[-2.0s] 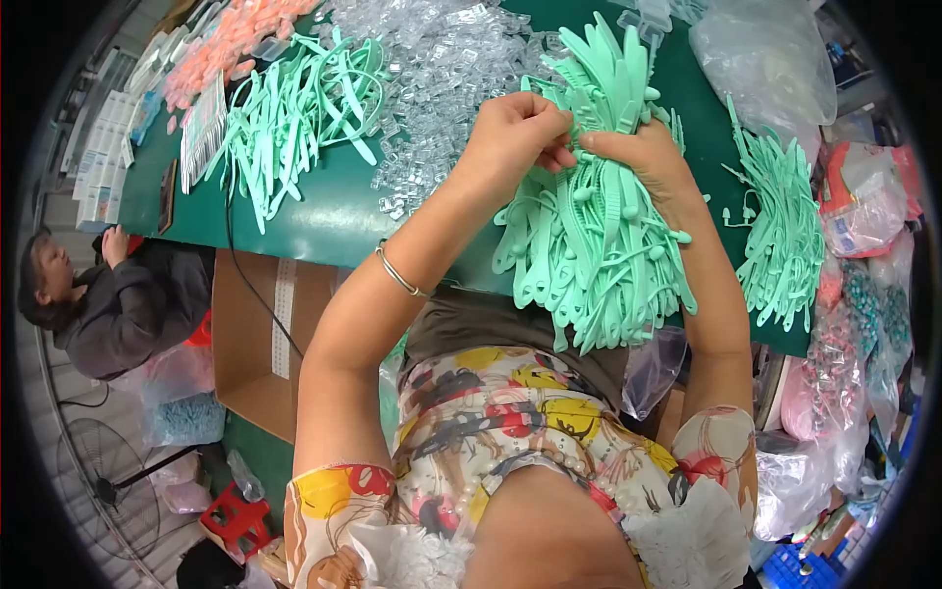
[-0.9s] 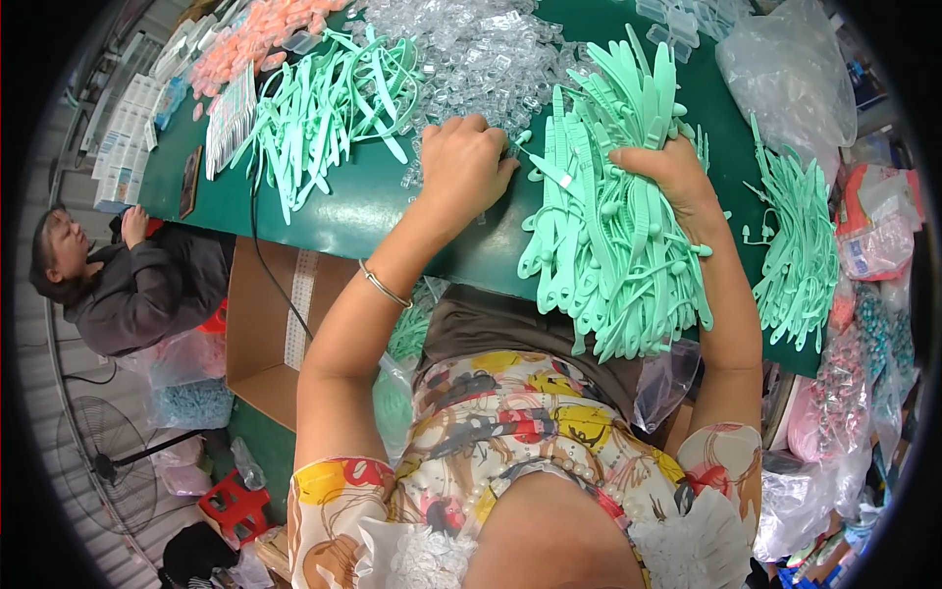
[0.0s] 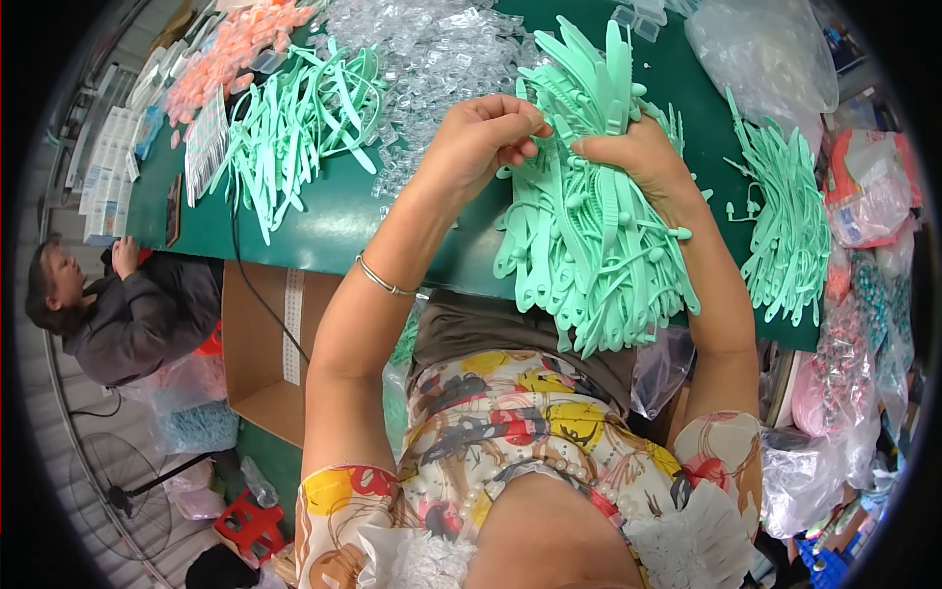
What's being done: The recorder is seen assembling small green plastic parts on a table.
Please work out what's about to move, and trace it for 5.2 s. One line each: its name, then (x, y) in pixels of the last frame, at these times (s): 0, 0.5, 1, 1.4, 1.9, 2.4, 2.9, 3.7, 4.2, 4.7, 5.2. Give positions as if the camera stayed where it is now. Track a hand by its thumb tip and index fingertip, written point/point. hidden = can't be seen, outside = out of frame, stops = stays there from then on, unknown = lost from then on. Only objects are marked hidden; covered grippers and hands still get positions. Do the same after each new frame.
small clear plastic buckle: (546, 128) (553, 132) (540, 131) (566, 138) (544, 119) (582, 133) (587, 135) (572, 131) hidden hidden hidden
small clear plastic buckle: hidden hidden hidden hidden hidden hidden hidden hidden hidden (480, 148) (543, 115)
left hand: (537, 116)/(540, 118) (553, 127)/(549, 131) (537, 131)/(521, 137) (567, 132)/(562, 151) (545, 111)/(540, 126) (577, 139)/(576, 110) (578, 144)/(572, 135) (570, 125)/(567, 133) (492, 142)/(492, 125) (478, 153)/(474, 140) (542, 120)/(537, 108)
right hand: (580, 143)/(572, 106) (576, 144)/(566, 108) (575, 142)/(567, 105) (574, 151)/(565, 114) (594, 130)/(581, 109) (598, 129)/(582, 103) (601, 127)/(587, 110) (590, 136)/(577, 105) (585, 138)/(572, 112) stops

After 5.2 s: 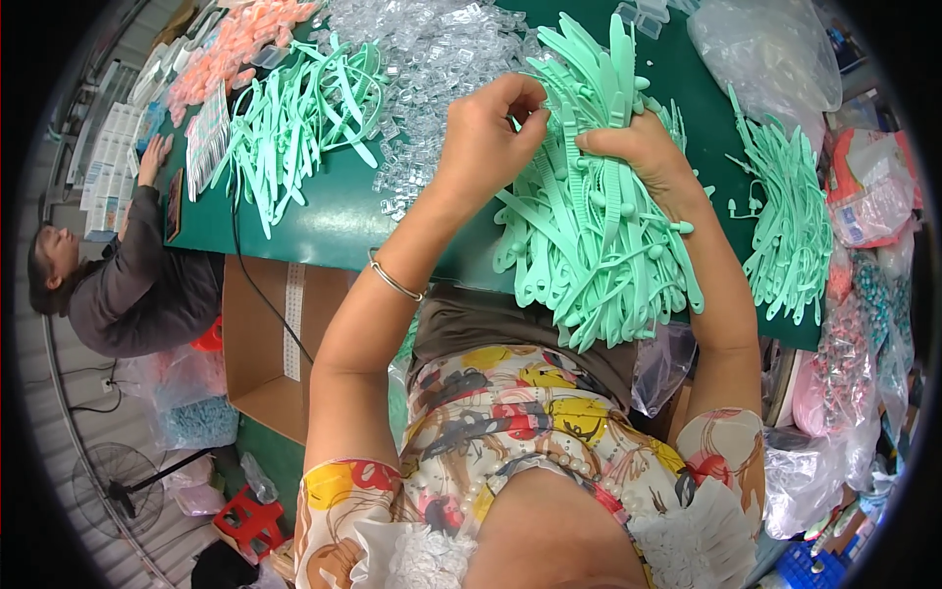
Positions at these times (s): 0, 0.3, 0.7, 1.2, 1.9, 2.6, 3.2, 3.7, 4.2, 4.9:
small clear plastic buckle: (545, 109) (555, 107) (557, 110) (545, 116) (545, 122) (566, 135) (558, 135) (567, 133) (572, 132) (549, 98)
left hand: (543, 114)/(539, 102) (549, 109)/(548, 96) (556, 118)/(549, 102) (545, 119)/(534, 108) (541, 128)/(536, 114) (558, 138)/(559, 124) (556, 126)/(555, 139) (564, 132)/(552, 145) (573, 125)/(570, 138) (546, 94)/(545, 106)

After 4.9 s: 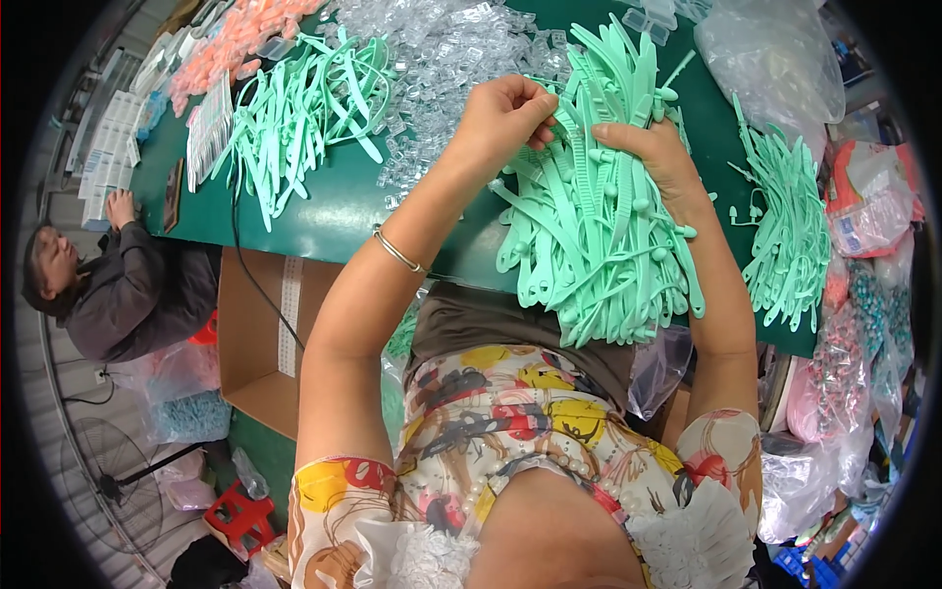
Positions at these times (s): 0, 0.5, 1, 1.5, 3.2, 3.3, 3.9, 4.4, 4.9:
small clear plastic buckle: (558, 100) (584, 127) hidden hidden hidden hidden hidden hidden hidden
small clear plastic buckle: hidden hidden hidden (465, 148) (559, 115) (557, 118) (564, 126) (558, 115) (563, 118)
left hand: (555, 96)/(554, 107) (587, 131)/(579, 134) (465, 153)/(465, 139) (465, 154)/(463, 138) (554, 114)/(552, 112) (554, 115)/(551, 115) (556, 119)/(556, 120) (556, 111)/(554, 111) (560, 115)/(556, 111)
right hand: (601, 125)/(595, 98) (598, 132)/(589, 101) (594, 135)/(585, 103) (596, 136)/(585, 103) (581, 145)/(569, 108) (577, 145)/(569, 108) (590, 137)/(577, 108) (582, 142)/(568, 107) (590, 135)/(579, 101)

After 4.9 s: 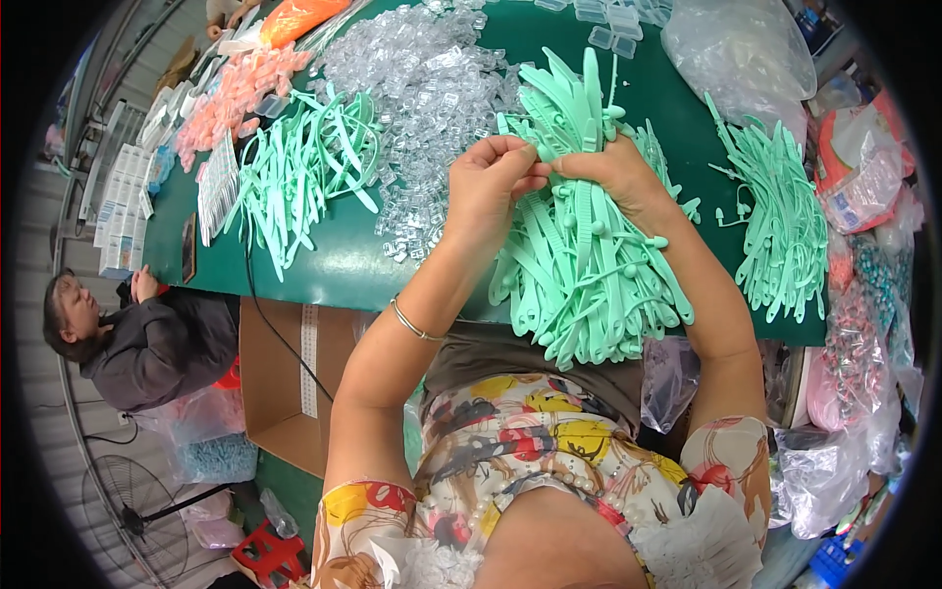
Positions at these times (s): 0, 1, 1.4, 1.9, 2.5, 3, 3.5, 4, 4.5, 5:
small clear plastic buckle: (536, 152) (520, 161) (522, 160) (530, 163) (536, 162) (533, 169) (527, 156) (534, 163) (543, 161) (517, 148)
left hand: (531, 149)/(528, 146) (514, 155)/(517, 159) (516, 154)/(519, 158) (528, 162)/(525, 173) (532, 158)/(532, 171) (534, 168)/(527, 185) (524, 153)/(526, 167) (529, 161)/(529, 174) (538, 159)/(530, 172) (518, 145)/(522, 157)
right hand: (560, 165)/(549, 132) (549, 176)/(539, 137) (548, 177)/(538, 139) (546, 180)/(535, 144) (552, 176)/(539, 142) (550, 181)/(537, 146) (557, 169)/(552, 151) (549, 171)/(541, 143) stops

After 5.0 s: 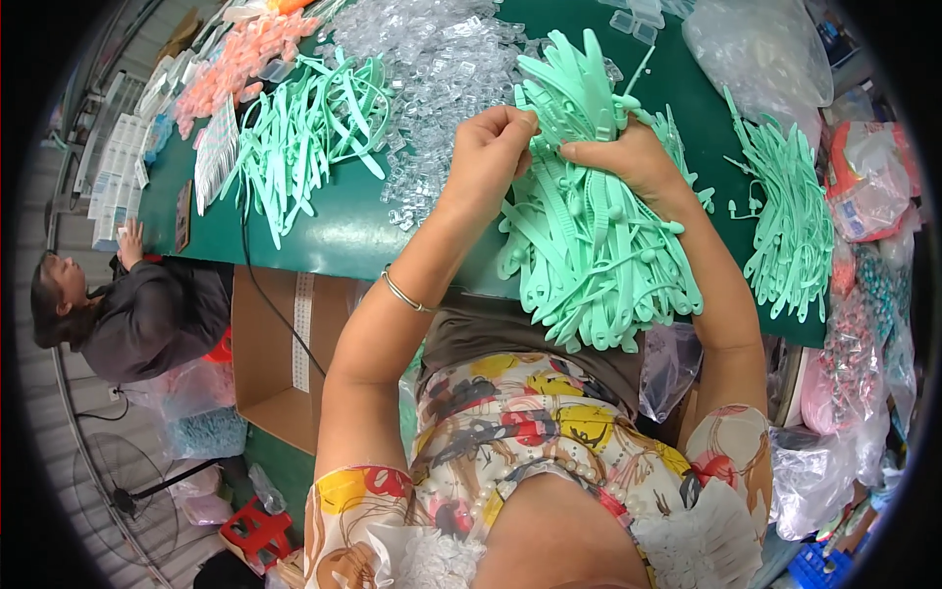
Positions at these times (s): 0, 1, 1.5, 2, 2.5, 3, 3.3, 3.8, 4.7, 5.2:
small clear plastic buckle: hidden hidden hidden (464, 220) (468, 218) (468, 219) (472, 192) (533, 132) (538, 143) (539, 129)
left hand: (537, 117)/(540, 129) (546, 131)/(544, 130) (453, 219)/(453, 203) (461, 234)/(462, 217) (464, 229)/(457, 215) (465, 227)/(462, 213) (468, 197)/(465, 190) (530, 127)/(534, 134) (536, 143)/(522, 154) (539, 127)/(540, 146)

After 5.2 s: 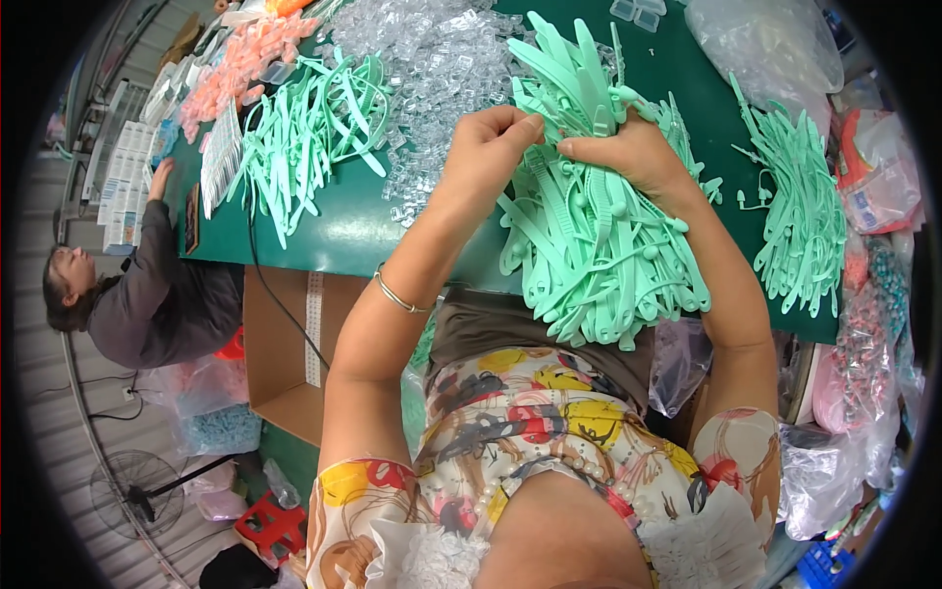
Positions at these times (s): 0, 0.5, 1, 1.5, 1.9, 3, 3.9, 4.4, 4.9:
small clear plastic buckle: hidden hidden hidden (498, 152) (517, 107) (554, 123) (512, 106) (547, 105) hidden
left hand: (540, 119)/(542, 138) (525, 126)/(520, 132) (474, 193)/(475, 180) (495, 153)/(495, 152) (497, 95)/(509, 99) (548, 123)/(532, 134) (500, 100)/(497, 109) (489, 88)/(483, 84) (456, 201)/(459, 186)
right hand: (567, 146)/(558, 115) (582, 125)/(571, 99) (580, 129)/(570, 101) (579, 132)/(569, 103) (575, 138)/(570, 109) (573, 137)/(566, 108) (587, 120)/(579, 102) (584, 122)/(578, 101) (581, 126)/(575, 106)

